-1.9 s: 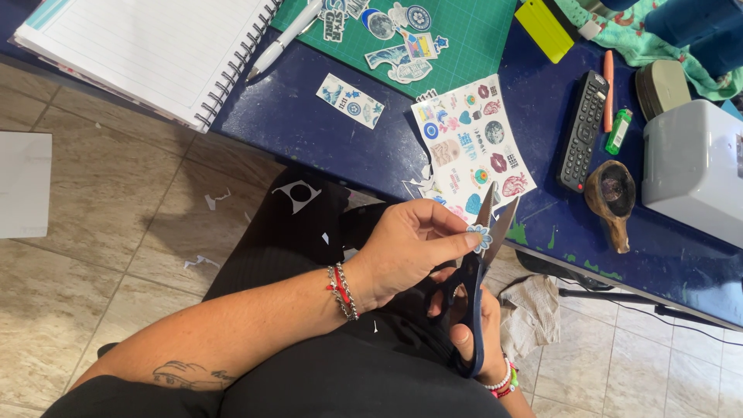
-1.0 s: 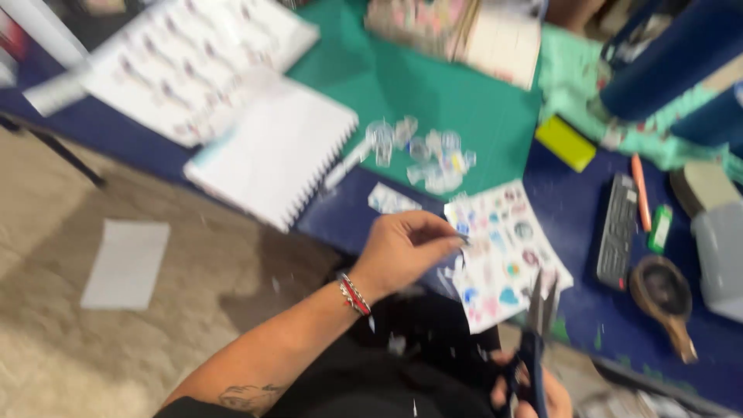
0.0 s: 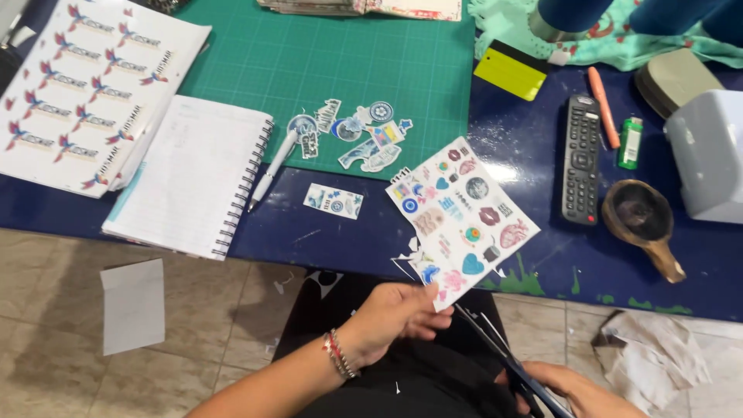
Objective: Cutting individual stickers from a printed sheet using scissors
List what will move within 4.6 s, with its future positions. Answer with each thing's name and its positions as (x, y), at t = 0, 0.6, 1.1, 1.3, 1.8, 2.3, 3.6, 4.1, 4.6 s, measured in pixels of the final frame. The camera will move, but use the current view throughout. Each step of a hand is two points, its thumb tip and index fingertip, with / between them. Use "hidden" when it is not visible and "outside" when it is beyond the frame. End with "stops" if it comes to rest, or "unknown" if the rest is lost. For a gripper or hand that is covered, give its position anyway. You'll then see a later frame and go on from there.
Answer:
scissors with navy handles: (513, 366) (500, 372) (505, 378) (505, 377) (506, 383) (495, 374) (494, 376) (490, 382) (487, 376)
printed sticker sheet: (461, 218) (475, 261) (482, 263) (486, 267) (481, 267) (484, 273) (493, 262) (490, 275) (493, 277)
left hand: (439, 292)/(444, 307) (440, 341)/(435, 350) (438, 342)/(437, 350) (432, 341)/(415, 284) (440, 344)/(447, 299) (442, 346)/(450, 303) (429, 347)/(444, 292) (429, 356)/(443, 292) (425, 355)/(448, 291)
right hand: outside/(498, 380) outside/(479, 381) outside/(489, 393) outside/(489, 393) outside/(497, 410) outside/(476, 396) outside/(487, 408) outside/(481, 408) outside/(487, 406)

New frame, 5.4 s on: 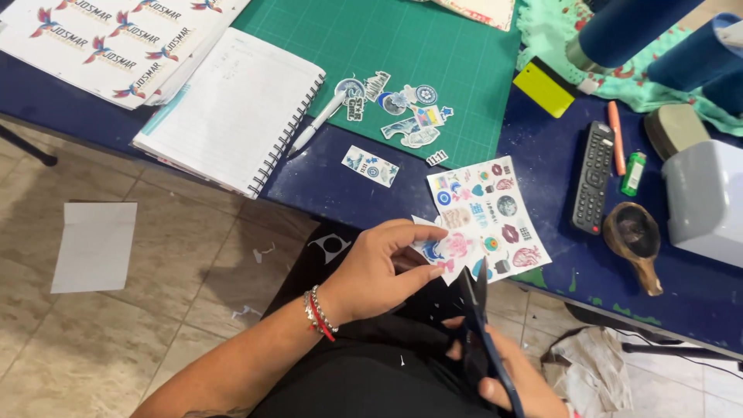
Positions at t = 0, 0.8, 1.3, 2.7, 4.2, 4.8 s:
scissors with navy handles: (475, 325) (469, 319) (465, 306) (466, 299) (469, 331) (471, 332)
paper piece with pink and blue wave stickers: (446, 248) (459, 252) (453, 259) (450, 262) (440, 269) (436, 270)
left hand: (440, 271)/(447, 240) (444, 267)/(452, 243) (453, 272)/(442, 272) (453, 281)/(440, 281) (421, 283)/(426, 251) (424, 285)/(424, 255)
right hand: (484, 380)/(448, 325) (470, 387)/(431, 316) (458, 368)/(430, 304) (456, 362)/(435, 317) (481, 388)/(450, 353) (481, 387)/(451, 355)

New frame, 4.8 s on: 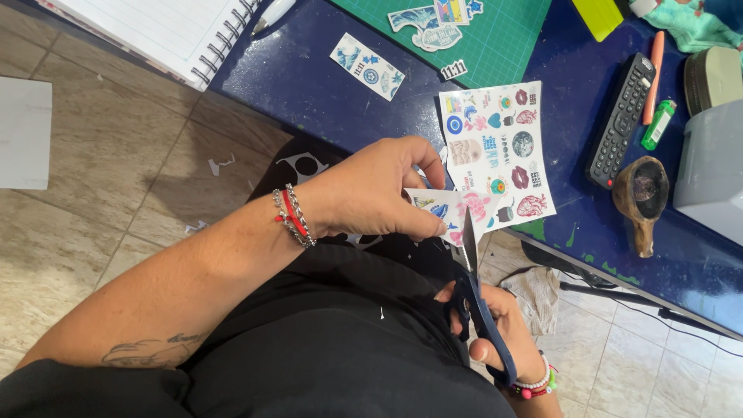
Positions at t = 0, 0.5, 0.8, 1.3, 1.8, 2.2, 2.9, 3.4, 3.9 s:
left hand: (437, 233)/(438, 195) (448, 225)/(443, 199) (435, 228)/(438, 204) (433, 234)/(421, 193) (428, 238)/(418, 194) (428, 238)/(418, 195) (425, 238)/(418, 196) stops
right hand: (482, 348)/(442, 303) (481, 348)/(432, 288) (492, 354)/(437, 284) (491, 354)/(443, 281) (494, 358)/(443, 295) (494, 352)/(444, 297) (490, 350)/(441, 298) (490, 347)/(443, 302) (489, 346)/(445, 306)

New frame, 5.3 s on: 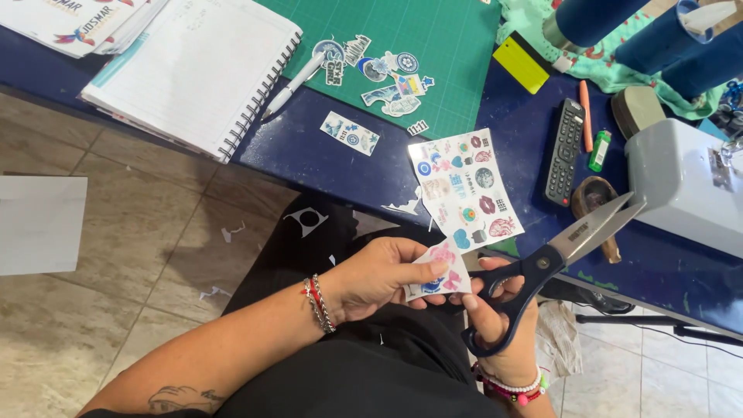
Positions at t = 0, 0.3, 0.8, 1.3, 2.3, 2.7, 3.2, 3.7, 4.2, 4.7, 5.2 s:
scissors with navy handles: (541, 264) (544, 261) (548, 274) (551, 292) (450, 276) (447, 277) (448, 279) (447, 275) (448, 277) (449, 277) (454, 273)
paper piece with pink and blue wave stickers: (439, 273) (440, 272) (441, 281) (441, 280) (423, 243) (422, 247) (424, 250) (422, 246) (419, 246) (422, 241) (433, 226)
left hand: (447, 269)/(446, 275) (447, 270)/(447, 273) (452, 289)/(451, 281) (452, 290)/(453, 281) (440, 249)/(439, 246) (445, 251)/(437, 257) (445, 250)/(439, 256) (443, 248)/(434, 259) (440, 249)/(426, 259) (437, 248)/(436, 247) (423, 239)/(417, 225)
right hand: (466, 296)/(485, 264) (473, 299)/(487, 261) (466, 296)/(489, 267) (465, 294)/(496, 273) (449, 348)/(412, 290) (440, 340)/(416, 303) (438, 339)/(414, 311) (438, 335)/(418, 312) (438, 332)/(417, 302) (440, 331)/(429, 315) (447, 330)/(423, 291)

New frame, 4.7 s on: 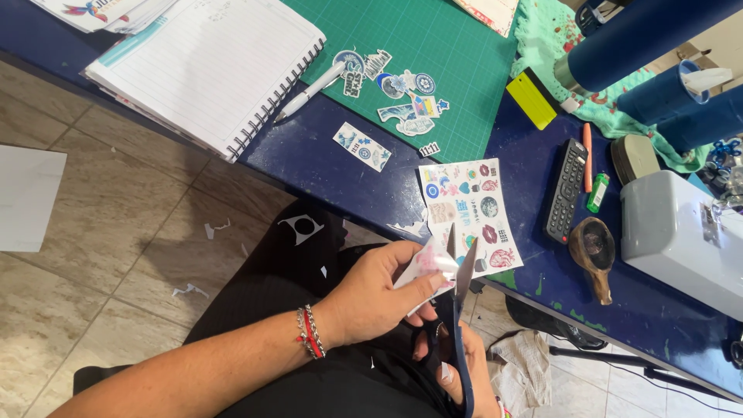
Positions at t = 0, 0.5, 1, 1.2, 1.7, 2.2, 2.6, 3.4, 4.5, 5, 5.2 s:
paper piece with pink and blue wave stickers: (428, 271) (440, 256) (435, 249) (435, 247) (436, 246) (443, 253) (445, 248) (444, 239) (453, 248) stops
left hand: (444, 279)/(442, 278) (429, 269)/(423, 252) (425, 253)/(421, 253) (428, 248)/(427, 248) (429, 251)/(424, 251) (434, 263)/(429, 257) (430, 253)/(413, 230) (438, 258)/(424, 231) (445, 272)/(442, 251) (440, 274)/(444, 230) (440, 274)/(446, 229)
right hand: (439, 367)/(425, 345) (447, 366)/(420, 320) (441, 365)/(416, 326) (441, 369)/(416, 330) (445, 370)/(417, 330) (447, 362)/(423, 324) (443, 362)/(420, 326) (430, 364)/(413, 325) (443, 363)/(414, 313) (444, 367)/(415, 320) (446, 367)/(417, 323)

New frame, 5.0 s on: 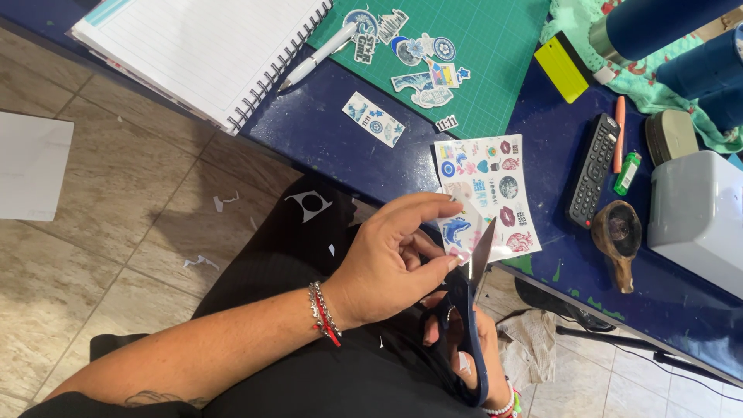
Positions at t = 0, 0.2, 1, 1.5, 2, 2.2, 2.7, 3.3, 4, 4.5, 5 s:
scissors with navy handles: (463, 293) (463, 293) (460, 315) (456, 321) (455, 328) (455, 329) (450, 330) (441, 323) (443, 319) (445, 316) (450, 322)
paper piece with pink and blue wave stickers: (467, 235) (468, 235) (457, 255) (451, 264) (444, 272) (442, 275) (438, 281) (432, 273) (438, 265) (438, 264) (433, 266)
left hand: (455, 261)/(462, 214) (456, 261)/(465, 213) (437, 260)/(477, 229) (431, 273)/(473, 242) (421, 282)/(468, 251) (417, 287)/(465, 254) (414, 299)/(458, 259) (412, 295)/(454, 251) (418, 288)/(454, 238) (420, 284)/(453, 233) (413, 286)/(452, 244)
right hand: (456, 358)/(425, 305) (457, 357)/(427, 308) (470, 375)/(433, 333) (471, 382)/(431, 342) (473, 390)/(434, 351) (473, 392)/(434, 352) (476, 390)/(428, 353) (464, 386)/(422, 353) (458, 382)/(420, 349) (457, 381)/(424, 348) (462, 379)/(431, 347)

